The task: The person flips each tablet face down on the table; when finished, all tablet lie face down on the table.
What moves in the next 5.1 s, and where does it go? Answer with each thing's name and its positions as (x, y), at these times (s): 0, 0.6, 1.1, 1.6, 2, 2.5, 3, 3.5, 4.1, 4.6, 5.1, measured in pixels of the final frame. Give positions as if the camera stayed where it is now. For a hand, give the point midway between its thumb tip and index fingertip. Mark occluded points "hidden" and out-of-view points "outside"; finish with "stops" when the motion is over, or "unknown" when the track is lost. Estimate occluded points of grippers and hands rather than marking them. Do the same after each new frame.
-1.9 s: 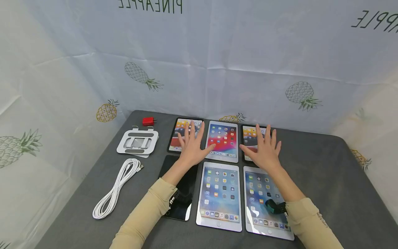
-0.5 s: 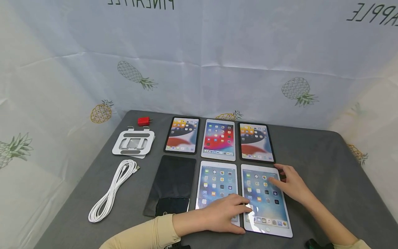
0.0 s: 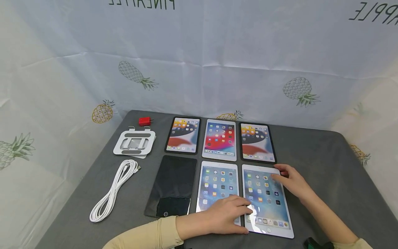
white-front gold tablet: (267, 201) (268, 201) (269, 199) (264, 194) (259, 190) (255, 187) (263, 192) (268, 195) (266, 198) (267, 200) (269, 201)
left hand: (252, 226) (252, 226) (254, 226) (290, 240) (282, 233) (271, 230) (269, 230) (261, 218) (253, 217) (254, 221) (256, 222)
right hand: (275, 173) (279, 167) (276, 165) (271, 158) (263, 153) (255, 155) (257, 154) (253, 162) (249, 166) stops

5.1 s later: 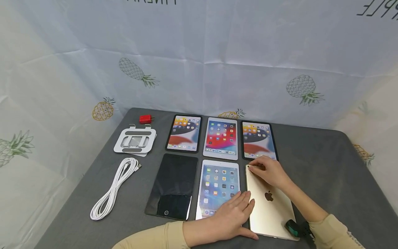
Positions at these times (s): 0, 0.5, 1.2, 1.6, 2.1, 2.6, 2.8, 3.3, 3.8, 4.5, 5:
left hand: (257, 222) (258, 222) (212, 178) (204, 181) (204, 185) (205, 187) (207, 189) (232, 210) (242, 228) (233, 222) (231, 223)
right hand: (251, 168) (251, 167) (244, 174) (242, 181) (242, 180) (243, 179) (242, 176) (241, 169) (241, 170) (234, 158) (226, 151)

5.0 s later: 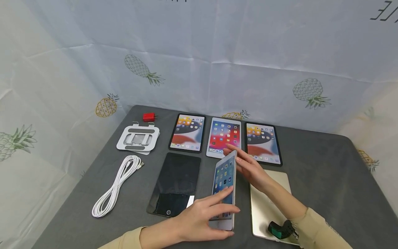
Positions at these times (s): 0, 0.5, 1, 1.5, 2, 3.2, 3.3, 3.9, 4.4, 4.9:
left hand: (236, 226) (232, 226) (229, 226) (222, 215) (212, 211) (209, 214) (209, 214) (188, 176) (169, 177) (169, 174)
right hand: (231, 152) (227, 153) (222, 151) (216, 153) (214, 157) (214, 163) (214, 164) (206, 163) (201, 165) (202, 160)

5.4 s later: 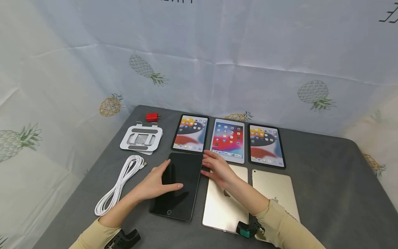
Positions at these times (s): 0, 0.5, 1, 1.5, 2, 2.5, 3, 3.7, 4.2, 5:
left hand: (174, 173) (179, 175) (187, 185) (183, 178) (177, 175) (168, 168) (163, 168) (161, 173) (161, 176) (161, 177)
right hand: (204, 156) (195, 156) (194, 159) (191, 155) (191, 160) (193, 161) (199, 159) (198, 161) stops

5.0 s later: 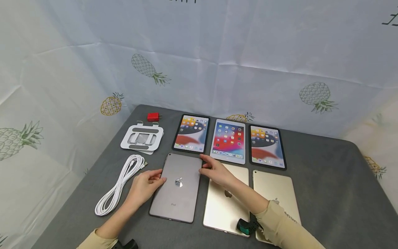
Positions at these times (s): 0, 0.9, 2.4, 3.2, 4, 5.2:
left hand: (162, 177) (165, 178) (175, 143) (176, 142) (178, 145) (194, 147)
right hand: (198, 164) (198, 164) (203, 147) (206, 145) (207, 142) (200, 136)

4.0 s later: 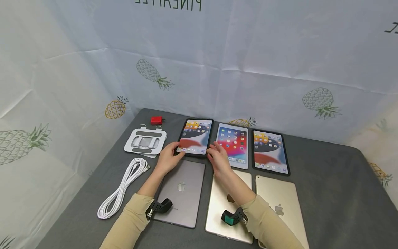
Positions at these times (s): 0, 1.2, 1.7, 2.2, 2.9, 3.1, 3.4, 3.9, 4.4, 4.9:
thin-bezel dark gray tablet: (195, 136) (193, 131) (192, 126) (186, 130) (187, 133) (188, 133) (189, 135) (190, 136) stops
left hand: (180, 148) (197, 151) (189, 138) (178, 138) (170, 142) (171, 143) (170, 143) (171, 146) (175, 149) (177, 153)
right hand: (210, 146) (203, 140) (193, 143) (195, 152) (199, 154) (199, 154) stops

